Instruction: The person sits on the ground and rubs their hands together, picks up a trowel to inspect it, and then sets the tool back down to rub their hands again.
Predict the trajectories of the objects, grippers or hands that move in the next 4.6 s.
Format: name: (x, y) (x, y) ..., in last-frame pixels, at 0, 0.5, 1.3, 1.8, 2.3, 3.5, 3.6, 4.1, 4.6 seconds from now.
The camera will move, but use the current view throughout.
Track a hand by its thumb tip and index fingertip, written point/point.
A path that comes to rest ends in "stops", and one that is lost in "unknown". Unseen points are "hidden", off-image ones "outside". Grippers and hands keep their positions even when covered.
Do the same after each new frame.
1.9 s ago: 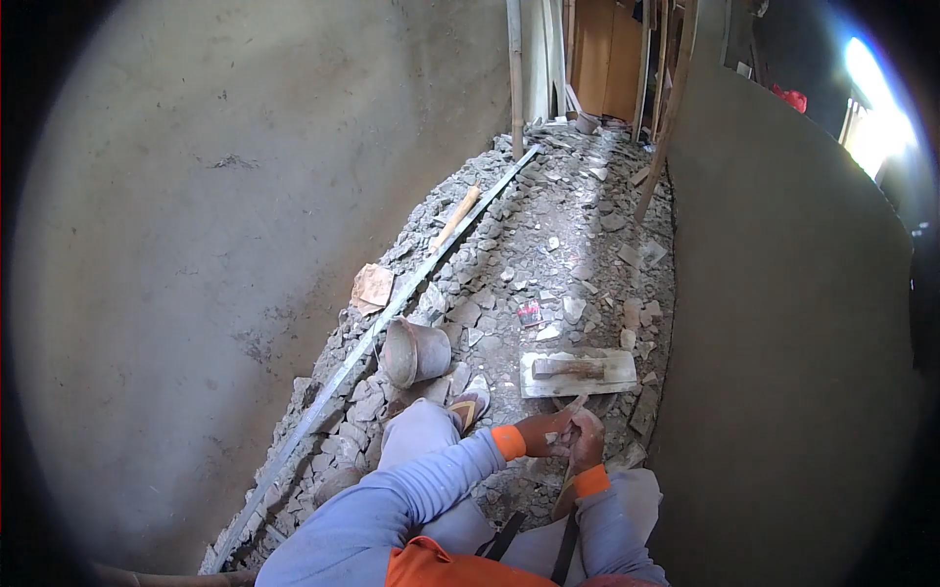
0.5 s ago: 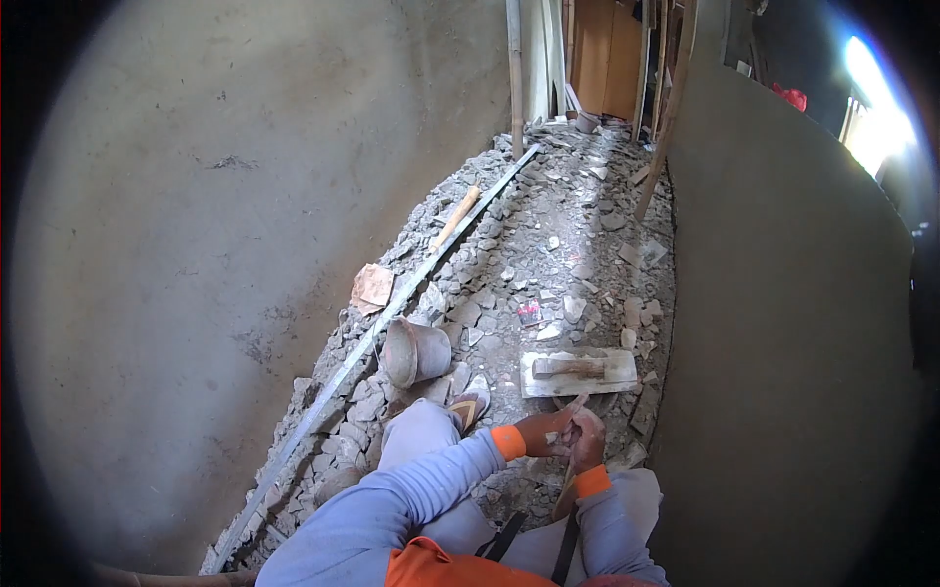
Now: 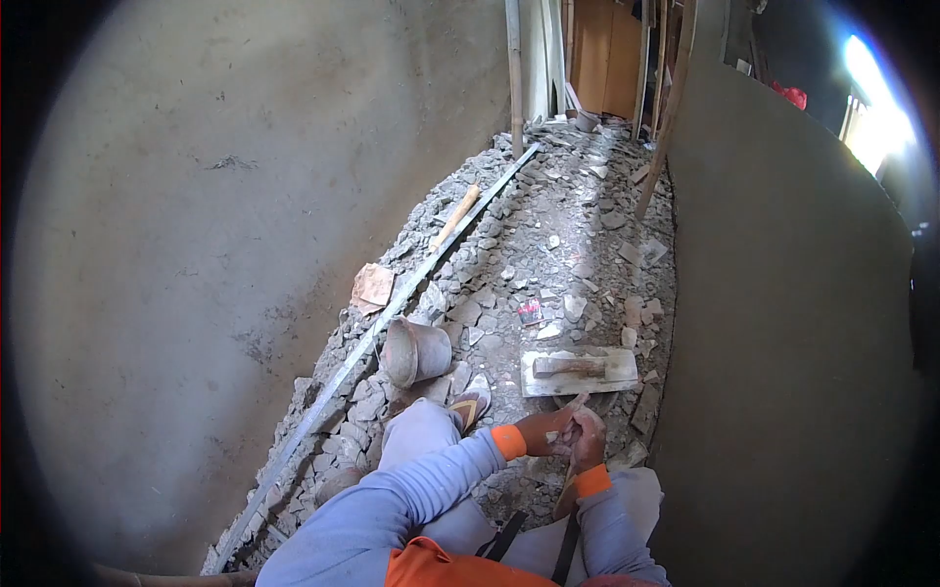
left hand: (567, 454)/(580, 394) (566, 455)/(579, 393) (565, 454)/(579, 394) (566, 455)/(579, 394) (567, 450)/(578, 393) (566, 463)/(577, 416) (568, 469)/(580, 427) (574, 492)/(599, 433) (571, 466)/(593, 420)
right hand: (581, 414)/(572, 423) (580, 413)/(572, 424) (580, 413)/(571, 423) (578, 416)/(572, 424) (576, 413)/(568, 423) (584, 405)/(566, 394) (590, 405)/(569, 395) (621, 401)/(577, 391) (609, 400)/(564, 394)

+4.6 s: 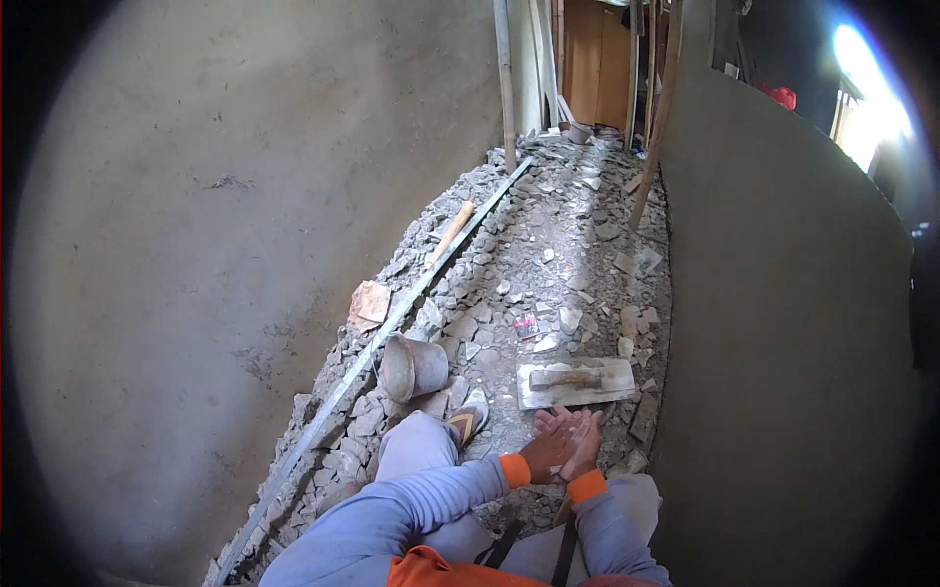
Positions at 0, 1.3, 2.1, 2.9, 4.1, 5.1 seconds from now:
left hand: (566, 475)/(586, 430) (550, 465)/(567, 439) (544, 462)/(560, 441) (564, 436)/(557, 425) (569, 436)/(576, 428) (572, 431)/(576, 426)
right hand: (602, 410)/(557, 405) (576, 417)/(550, 416) (562, 427)/(530, 432) (589, 416)/(548, 418) (602, 411)/(555, 412) (605, 407)/(556, 410)

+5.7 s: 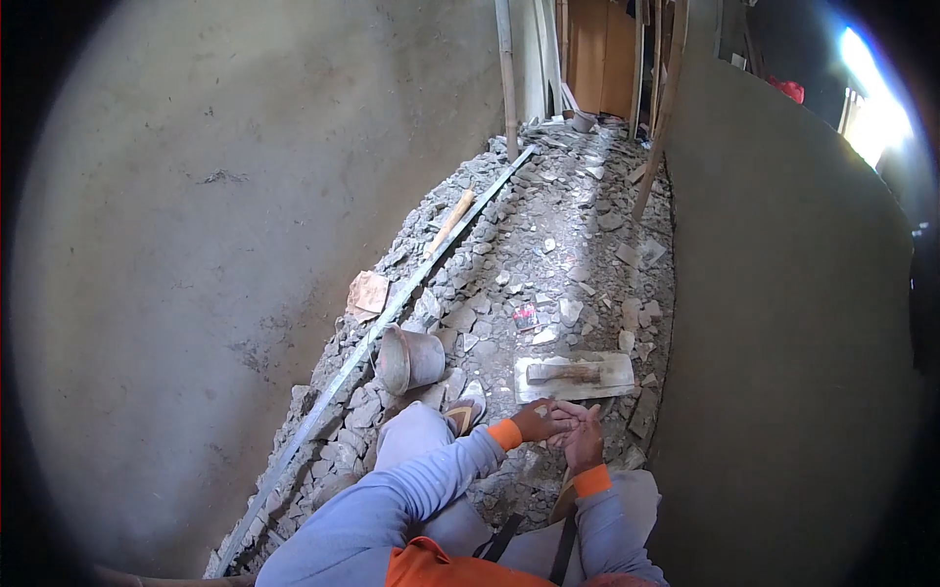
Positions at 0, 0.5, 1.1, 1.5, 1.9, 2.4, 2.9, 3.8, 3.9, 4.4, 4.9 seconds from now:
left hand: (570, 427)/(575, 424) (573, 426)/(578, 419) (564, 432)/(570, 424) (554, 438)/(559, 426) (555, 438)/(560, 426) (561, 432)/(558, 424) (561, 432)/(556, 427) (559, 437)/(550, 440) (559, 437)/(549, 440) (562, 438)/(565, 427) (564, 436)/(571, 420)
right hand: (602, 405)/(557, 404) (603, 405)/(559, 405) (593, 412)/(549, 411) (578, 416)/(536, 415) (580, 414)/(537, 414) (589, 411)/(549, 410) (590, 413)/(556, 410) (585, 415)/(571, 400) (582, 415)/(569, 400) stops

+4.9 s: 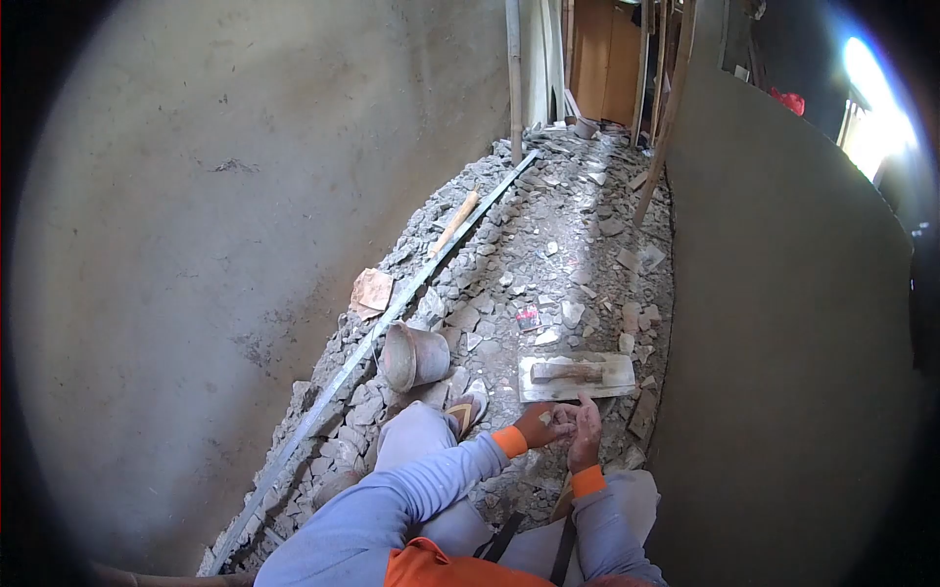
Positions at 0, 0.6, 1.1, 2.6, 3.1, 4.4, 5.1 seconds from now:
left hand: (574, 429)/(581, 414) (572, 430)/(575, 418) (574, 428)/(566, 426) (579, 424)/(586, 411) (579, 422)/(570, 424) (573, 429)/(576, 414) (580, 431)/(565, 422)

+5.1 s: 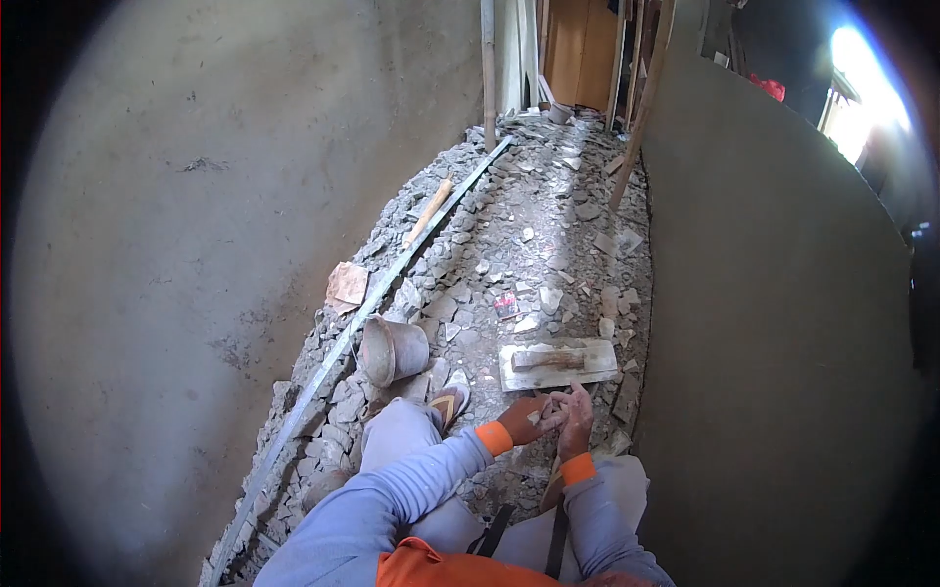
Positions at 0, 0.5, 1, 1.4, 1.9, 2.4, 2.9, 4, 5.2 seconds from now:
left hand: (566, 421)/(550, 412) (558, 424)/(541, 417) (568, 427)/(568, 409) (581, 458)/(585, 418) (577, 428)/(575, 392) (584, 442)/(586, 408) (586, 452)/(591, 403) (584, 453)/(584, 408) (568, 437)/(566, 399)
right hand: (577, 394)/(572, 383) (584, 392)/(578, 382) (586, 390)/(563, 381) (612, 391)/(572, 382) (595, 395)/(549, 384) (605, 390)/(560, 381) (579, 406)/(538, 393) (592, 396)/(551, 390) (577, 399)/(528, 400)

